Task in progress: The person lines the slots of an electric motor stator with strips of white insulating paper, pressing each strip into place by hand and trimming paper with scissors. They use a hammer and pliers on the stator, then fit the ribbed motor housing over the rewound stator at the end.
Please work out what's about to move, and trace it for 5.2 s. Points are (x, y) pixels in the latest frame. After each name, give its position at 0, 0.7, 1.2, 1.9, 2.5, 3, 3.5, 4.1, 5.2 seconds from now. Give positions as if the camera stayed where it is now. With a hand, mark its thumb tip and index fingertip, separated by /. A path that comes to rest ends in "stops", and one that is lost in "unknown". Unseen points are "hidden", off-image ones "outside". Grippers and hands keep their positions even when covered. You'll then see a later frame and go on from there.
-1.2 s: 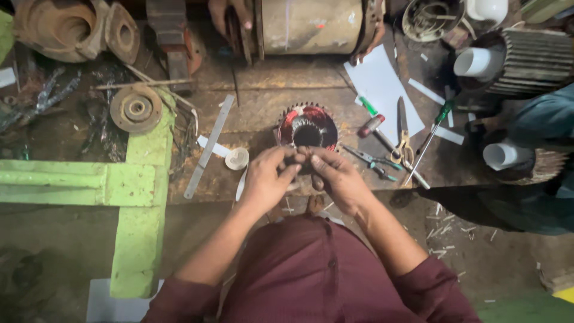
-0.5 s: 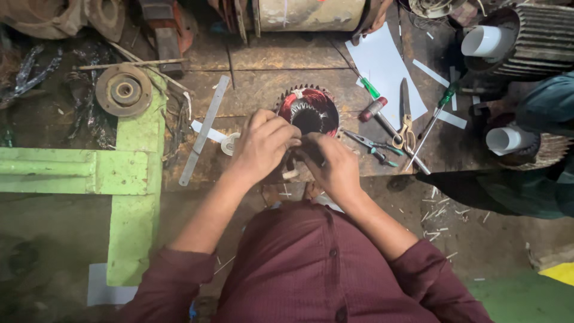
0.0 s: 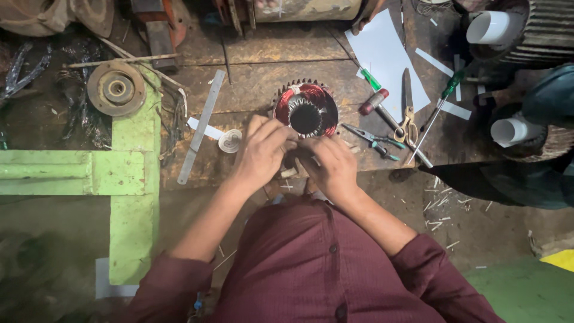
ribbed motor stator with red copper windings: (305, 113) (305, 113) (305, 113) (305, 113) (305, 113) (305, 113) (305, 113) (305, 113) (320, 98)
small thin dark strip: (299, 144) (360, 162) (406, 175) (361, 142) (346, 130) (343, 120) hidden hidden hidden
left hand: (284, 144)/(293, 137) (285, 142)/(293, 125) (383, 167)/(393, 158) (344, 129)/(338, 127) (340, 136)/(335, 133) (336, 141)/(339, 131) (341, 132)/(338, 130) (331, 152)/(334, 131) (328, 144)/(345, 114)
right hand: (299, 155)/(301, 142) (325, 139)/(325, 114) (417, 183)/(416, 171) (371, 141)/(361, 130) (352, 126)/(353, 114) (353, 127)/(345, 120) (348, 124)/(343, 117) (347, 139)/(336, 116) (355, 127)/(353, 113)

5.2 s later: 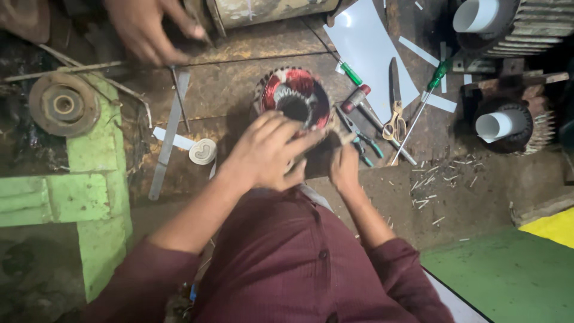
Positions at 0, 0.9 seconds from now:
ribbed motor stator with red copper windings: (292, 106) (260, 117)
left hand: (301, 161)/(319, 128) (241, 111)/(213, 102)
right hand: (333, 133)/(331, 117) (297, 114)/(287, 110)

